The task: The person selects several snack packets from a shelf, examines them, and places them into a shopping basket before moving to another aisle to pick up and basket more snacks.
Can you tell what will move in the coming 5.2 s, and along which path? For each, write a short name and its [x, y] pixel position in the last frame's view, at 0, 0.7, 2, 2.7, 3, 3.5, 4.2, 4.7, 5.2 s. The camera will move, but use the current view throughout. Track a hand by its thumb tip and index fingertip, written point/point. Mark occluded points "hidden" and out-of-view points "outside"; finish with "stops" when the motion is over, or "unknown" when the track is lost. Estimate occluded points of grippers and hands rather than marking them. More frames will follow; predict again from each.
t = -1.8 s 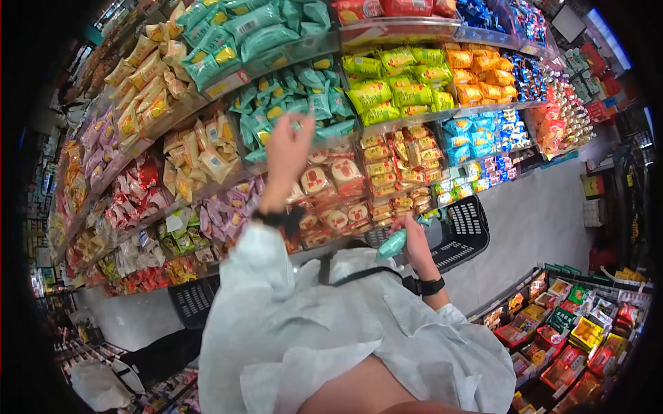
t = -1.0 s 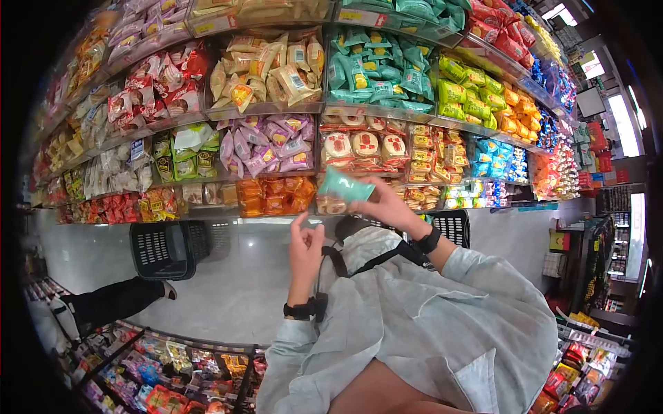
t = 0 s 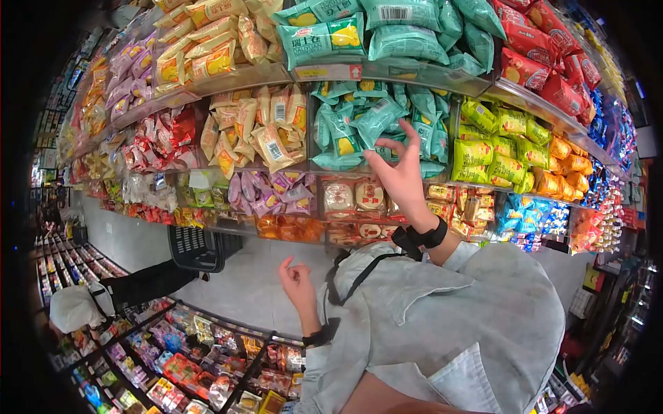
teal snack packet: [377, 120] [360, 132] hidden hidden hidden hidden hidden hidden hidden
yellow-green snack packet: hidden hidden hidden [448, 241] [448, 241] [448, 241] [448, 241] [448, 241] [442, 259]
left hand: [301, 264]/[292, 258] [293, 249]/[289, 242] [270, 247]/[272, 243] [407, 328]/[409, 318] [435, 308]/[435, 302] [417, 270]/[415, 272] [458, 266]/[455, 266] [452, 251]/[453, 242] [439, 261]/[441, 254]
right hand: [372, 153]/[399, 125] [354, 142]/[357, 124] [388, 258]/[393, 253] [391, 368]/[389, 366] [407, 363]/[404, 363] [447, 353]/[445, 353] [457, 316]/[458, 314] [465, 315]/[466, 313] [468, 312]/[468, 311]

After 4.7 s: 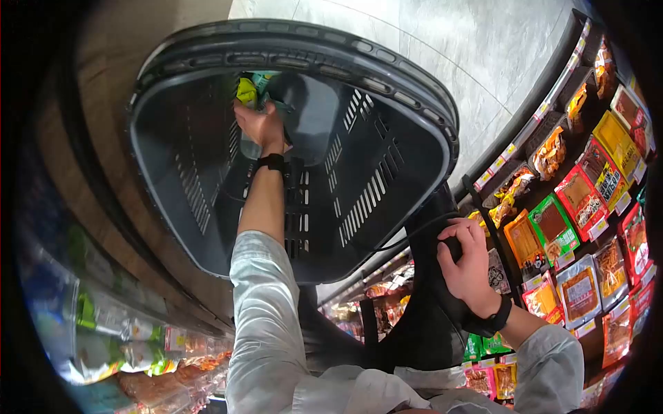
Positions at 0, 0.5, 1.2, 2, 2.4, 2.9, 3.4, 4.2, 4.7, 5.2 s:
yellow-green snack packet: [246, 90] [292, 118] [317, 155] [315, 175] [303, 192] outside outside outside outside outside
pink snack packet: hidden hidden hidden [314, 195] [317, 205] outside outside outside outside outside
teal snack packet: hidden hidden [278, 169] hidden hidden hidden hidden hidden hidden outside
left hand: [270, 100]/[243, 99] [293, 132]/[280, 115] [311, 171]/[306, 153] [319, 197]/[312, 181] [306, 222]/[305, 197] outside outside outside outside outside
right hand: [445, 247]/[447, 238] [446, 239]/[448, 232] [448, 234]/[449, 227] [443, 239]/[444, 235] [435, 238]/[438, 236] [408, 298]/[411, 285] outside unknown

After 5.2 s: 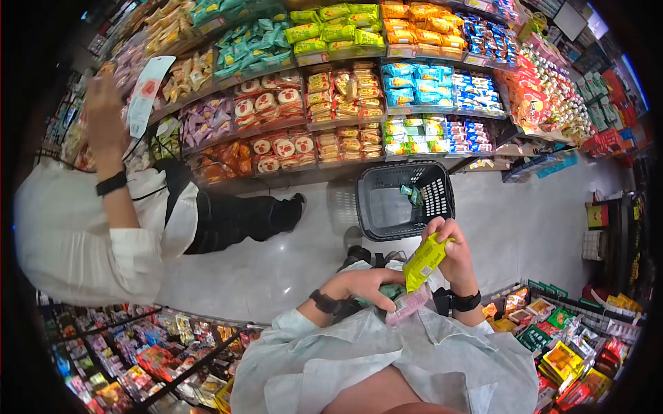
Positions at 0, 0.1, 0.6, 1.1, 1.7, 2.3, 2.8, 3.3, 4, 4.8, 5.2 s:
yellow-green snack packet: [425, 261] [429, 266] [433, 288] [425, 282] [356, 248] [329, 182] [292, 146] [335, 30] stops
pink snack packet: [409, 305] [414, 308] [432, 333] [409, 324] [342, 290] [321, 213] [277, 165] [253, 140] [265, 121] [263, 124] [266, 127]
teal snack packet: [385, 293] [391, 296] [415, 330] [394, 316] [326, 284] [304, 211] [263, 164] [240, 149] [251, 133] [250, 138] [250, 140]
left hand: [392, 314]/[416, 288] [398, 317]/[416, 289] [424, 350]/[437, 316] [400, 338]/[413, 310] [332, 305]/[346, 278] [315, 224]/[322, 202] [268, 174]/[283, 155] [248, 146]/[256, 136] [261, 124]/[267, 118] stops
right hand: [448, 246]/[441, 241] [452, 251]/[445, 245] [454, 270]/[455, 270] [447, 264]/[438, 264] [368, 222]/[356, 226] [334, 143]/[323, 149] [295, 118]/[292, 120] [338, 18]/[341, 21] [322, 45]/[323, 41] [261, 16]/[261, 0] outside

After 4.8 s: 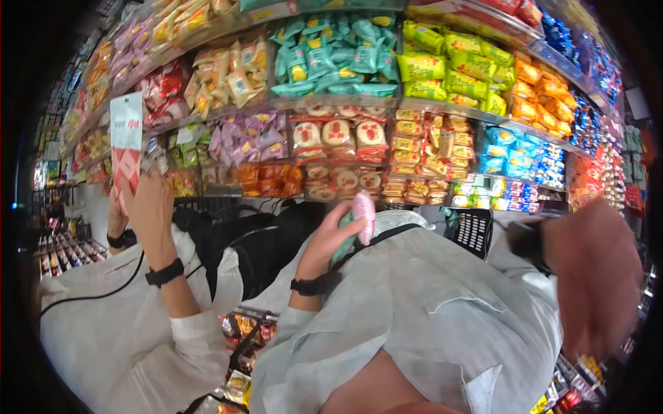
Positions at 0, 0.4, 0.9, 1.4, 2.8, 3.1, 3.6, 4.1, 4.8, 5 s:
pink snack packet: [364, 216] [368, 223] [358, 189] [295, 149] hidden hidden hidden hidden hidden hidden
teal snack packet: [346, 234] [347, 237] [342, 210] [297, 180] [267, 120] [270, 136] [355, 131] [364, 70] [367, 58] [367, 58]
left hand: [364, 223]/[364, 205] [366, 226]/[367, 212] [356, 193]/[354, 182] [289, 147]/[293, 150] [278, 114]/[263, 114] [280, 125]/[266, 124] [345, 117]/[339, 101] [365, 103]/[346, 79] [338, 78]/[334, 68] [340, 102]/[346, 101]

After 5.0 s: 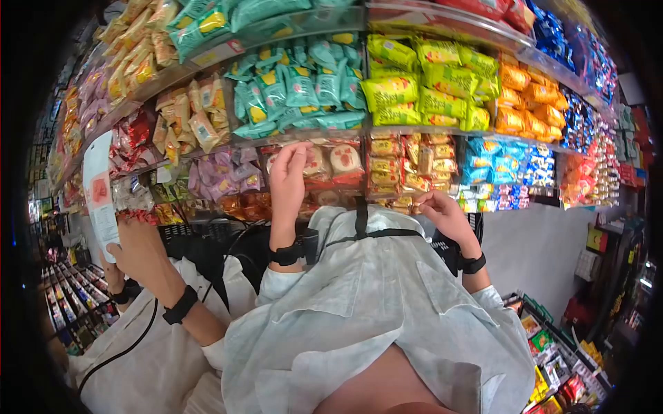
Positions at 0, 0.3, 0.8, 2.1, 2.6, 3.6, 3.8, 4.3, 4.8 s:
bunch of teal snack packets: hidden hidden [440, 214] [440, 214] [440, 214] [436, 212] [430, 215] [425, 219] [423, 214]
left hand: [302, 149]/[309, 143] [330, 206]/[333, 201] [344, 286]/[341, 274] [375, 340]/[372, 333] [385, 332]/[384, 327] [417, 293]/[406, 287] stops
right hand: [422, 207]/[420, 202] [412, 238]/[413, 238] [430, 275]/[430, 276] [436, 348]/[436, 347] [460, 335]/[458, 334] [438, 220]/[442, 207] [431, 224]/[436, 209] [428, 229]/[436, 222] [419, 216]/[428, 204]

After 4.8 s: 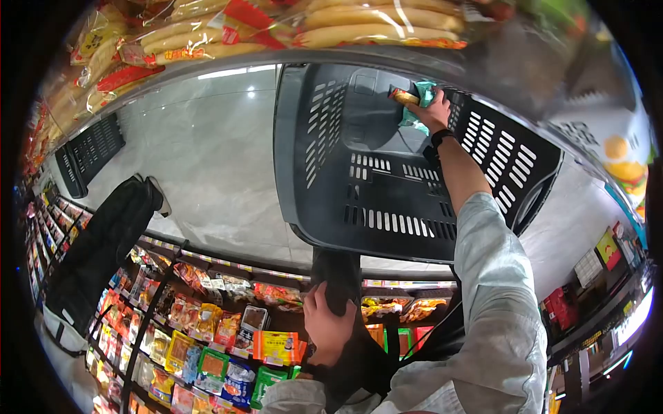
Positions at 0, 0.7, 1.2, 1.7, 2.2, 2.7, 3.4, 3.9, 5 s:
bunch of teal snack packets: [418, 106] [419, 122] [401, 131] [382, 120] [372, 114] [432, 211] outside outside hidden
small brown and gold snack bar: [404, 96] [395, 92] [389, 89] [389, 89] [388, 88] hidden hidden hidden hidden
left hand: [349, 303]/[326, 284] [346, 300]/[323, 280] [347, 301]/[324, 281] [343, 303]/[320, 284] [335, 301]/[310, 282] [314, 305]/[296, 289] outside outside unknown
right hand: [407, 109]/[432, 87] [419, 136]/[437, 117] [411, 152]/[410, 116] [391, 135]/[390, 105] [388, 124]/[373, 100] [412, 232]/[439, 192] outside outside unknown

